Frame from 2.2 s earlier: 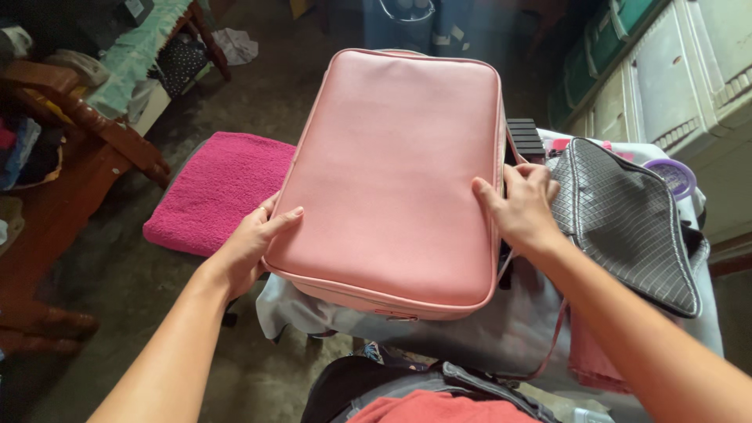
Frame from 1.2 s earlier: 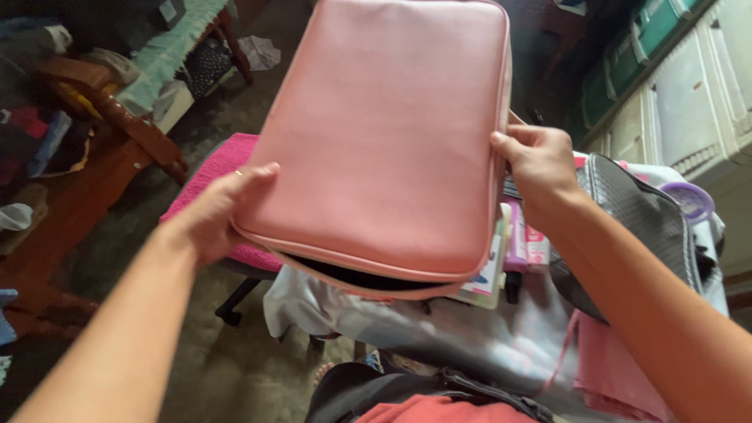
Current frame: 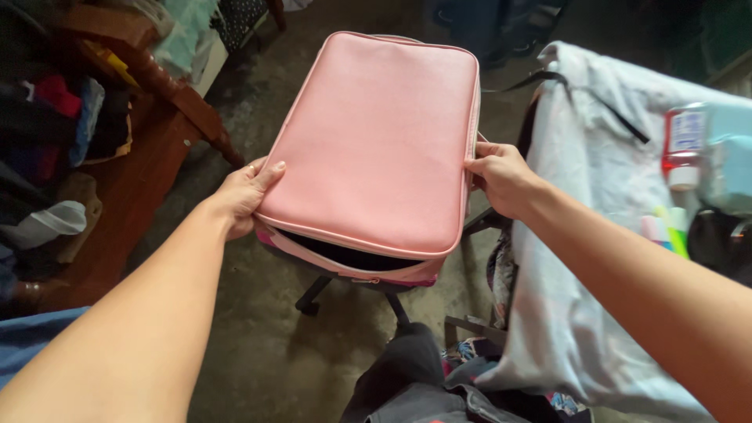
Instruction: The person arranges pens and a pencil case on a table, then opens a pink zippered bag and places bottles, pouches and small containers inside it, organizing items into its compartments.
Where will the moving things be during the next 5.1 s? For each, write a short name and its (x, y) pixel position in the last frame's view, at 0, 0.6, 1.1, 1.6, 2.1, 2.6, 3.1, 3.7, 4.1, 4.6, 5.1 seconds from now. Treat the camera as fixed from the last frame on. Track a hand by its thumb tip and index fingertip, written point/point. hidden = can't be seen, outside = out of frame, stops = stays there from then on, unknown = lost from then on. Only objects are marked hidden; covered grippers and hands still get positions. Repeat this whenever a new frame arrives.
pink zippered case: (374, 147) (369, 178) (366, 173) stops
gray quilted zippered bag: outside outside outside outside outside outside outside (668, 150) (642, 171) (649, 184) (609, 194)
left hand: (284, 160)/(291, 156) (293, 220)/(284, 196) (368, 167)/(364, 148) (619, 171)/(618, 157) outside outside (558, 139)/(535, 89) (550, 194)/(529, 151) (563, 215)/(526, 151) (578, 173)/(558, 116) (595, 150)/(590, 111)
right hand: (462, 160)/(451, 151) (437, 198)/(428, 190) (486, 147)/(472, 145) outside outside outside outside (682, 188)/(647, 181) (688, 190)/(715, 169) (629, 123)/(616, 96) (622, 128)/(618, 132)

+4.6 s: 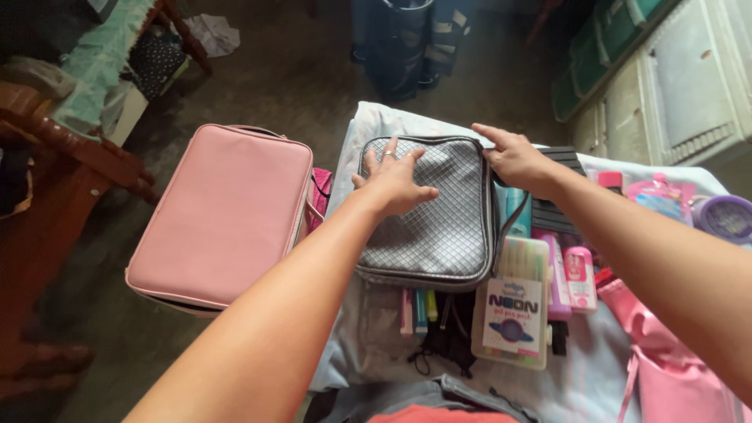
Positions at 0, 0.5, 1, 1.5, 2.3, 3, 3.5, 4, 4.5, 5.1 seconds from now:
gray quilted zippered bag: (425, 214) (418, 225) (421, 238) (416, 225) (414, 212) (418, 203) stops
left hand: (437, 197)/(422, 149) (454, 176)/(451, 142) (445, 158)/(450, 155) (448, 150)/(444, 143) (440, 303)/(453, 232) (453, 282)/(464, 216) (478, 273)/(471, 270) (468, 281)/(465, 276) (427, 280)/(435, 269) (327, 253)/(327, 240)
right hand: (483, 150)/(474, 128) (477, 156)/(479, 158) (492, 158)/(494, 156) (494, 220)/(497, 220) (491, 214)/(494, 209) (481, 273)/(487, 273) (497, 249)/(498, 242) (482, 237)/(504, 227) stops

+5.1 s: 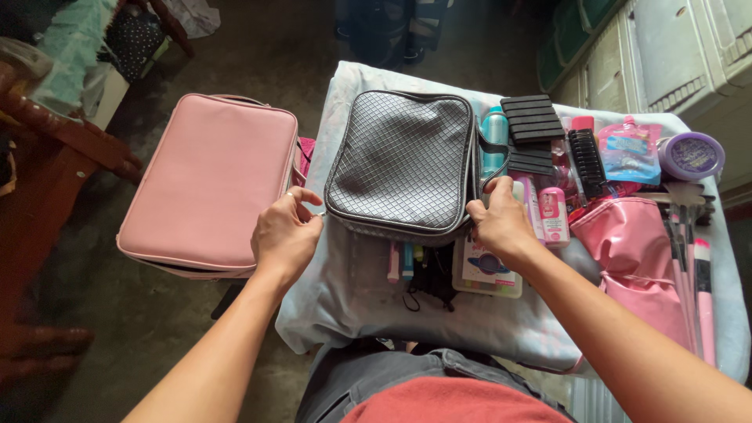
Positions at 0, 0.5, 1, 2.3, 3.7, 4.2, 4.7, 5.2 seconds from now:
gray quilted zippered bag: (402, 165) (409, 160) (419, 168) (429, 169) (423, 165) stops
pink squeeze tube: (593, 203) (593, 203) (593, 203) (593, 203) (584, 201) (581, 205) (592, 198) (622, 181)
left hand: (316, 219)/(316, 206) (425, 236)/(424, 189) (286, 141)/(289, 152) (357, 188)/(345, 158) (436, 194)/(441, 178) (429, 196)/(437, 180) stops
right hand: (470, 202)/(492, 188) (476, 198)/(495, 187) (496, 201)/(511, 189) (519, 206)/(534, 193) (587, 195)/(612, 183) (598, 185)/(598, 186) (624, 179)/(611, 173) (669, 155)/(658, 144)

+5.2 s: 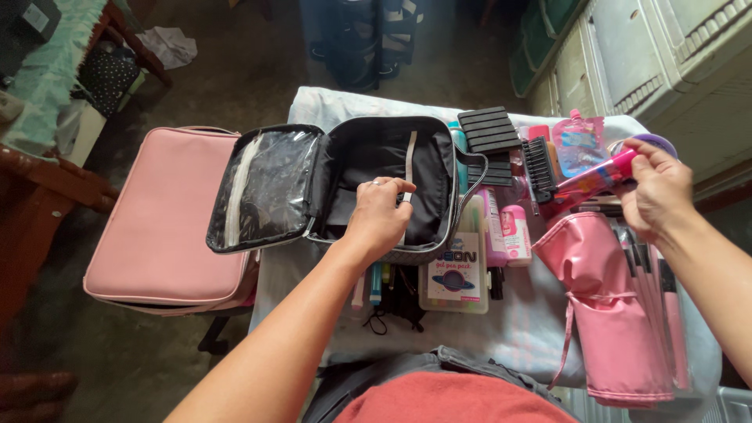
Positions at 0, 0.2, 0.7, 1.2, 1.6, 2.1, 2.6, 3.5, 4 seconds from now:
gray quilted zippered bag: (384, 183) (385, 184) (390, 184) (390, 184) (390, 184) (411, 188) (401, 187) (390, 185) (410, 187)
pink squeeze tube: (591, 182) (607, 172) (570, 156) (421, 183) (373, 200) (409, 213) (387, 219) (387, 219) (387, 200)
left hand: (404, 205)/(411, 190) (404, 205)/(411, 190) (425, 198)/(425, 178) (404, 170)/(405, 160) (393, 193)/(391, 193) (261, 200)/(238, 212) (260, 176)/(250, 153) (249, 167)/(244, 147) (250, 159)/(242, 138)
right hand: (637, 152)/(626, 142) (665, 142)/(654, 131) (633, 144)/(613, 139) (485, 143)/(470, 145) (402, 172)/(397, 168) (430, 191)/(425, 195) (411, 185)/(412, 150) (336, 179)/(325, 176) (379, 229)/(383, 171)

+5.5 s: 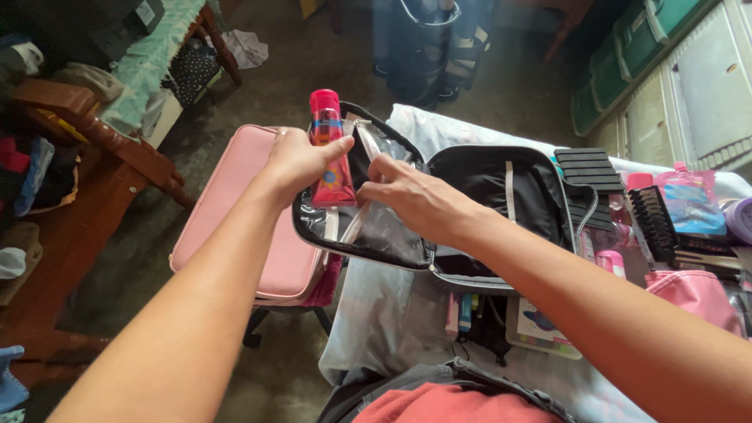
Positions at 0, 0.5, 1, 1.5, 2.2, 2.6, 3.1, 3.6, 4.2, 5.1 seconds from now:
gray quilted zippered bag: (496, 214) (494, 213) (497, 213) (503, 215) (500, 214) (490, 215) (489, 217) (429, 209) (400, 196) (468, 229)
pink squeeze tube: (330, 150) (366, 177) (372, 185) (375, 203) (449, 240) stops
left hand: (351, 142)/(332, 159) (353, 169)/(334, 157) (357, 163)/(336, 151) (368, 163)/(364, 162) (336, 156)/(327, 148) (331, 205)/(318, 186) (314, 192)/(316, 179) (441, 145)/(427, 170) (439, 147)/(401, 148) (497, 208)/(509, 185)
right hand: (394, 203)/(360, 198) (378, 197)/(371, 181) (375, 201)/(372, 183) (374, 205)/(373, 186) (371, 218)/(358, 197) (484, 217)/(480, 191) (568, 230)/(591, 217) (430, 185)/(442, 147) (614, 259)/(609, 246) (512, 246)/(550, 216)

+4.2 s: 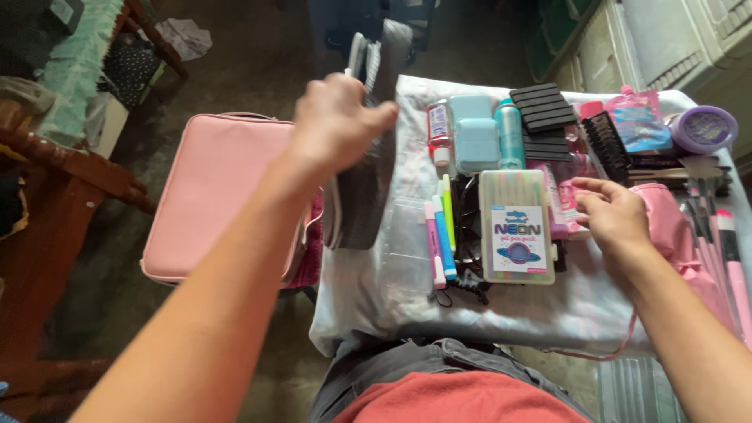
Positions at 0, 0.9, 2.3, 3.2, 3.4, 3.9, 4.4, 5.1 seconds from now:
gray quilted zippered bag: (362, 159) (439, 181) (502, 193) (492, 188) stops
blue and pink spouted pouch: (639, 122) (639, 122) (639, 122) (639, 122) (608, 127) (635, 135) (644, 195) (655, 218)
black hairbrush: (606, 147) (606, 147) (606, 147) (606, 147) (606, 147) (606, 147) (606, 147) (651, 178)
left hand: (397, 107)/(360, 115) (463, 160)/(472, 136) (317, 211)/(330, 189) (420, 141)/(424, 120) (437, 149)/(441, 131) (442, 168)/(445, 150) (441, 169)/(444, 151) (439, 162)/(442, 145)
right hand: (579, 193)/(574, 183) (483, 196)/(515, 162) (575, 233)/(590, 214) (599, 171)/(607, 152) (606, 147)/(598, 135) (642, 140)/(663, 131) (640, 186)/(656, 166) (626, 191)/(618, 164)

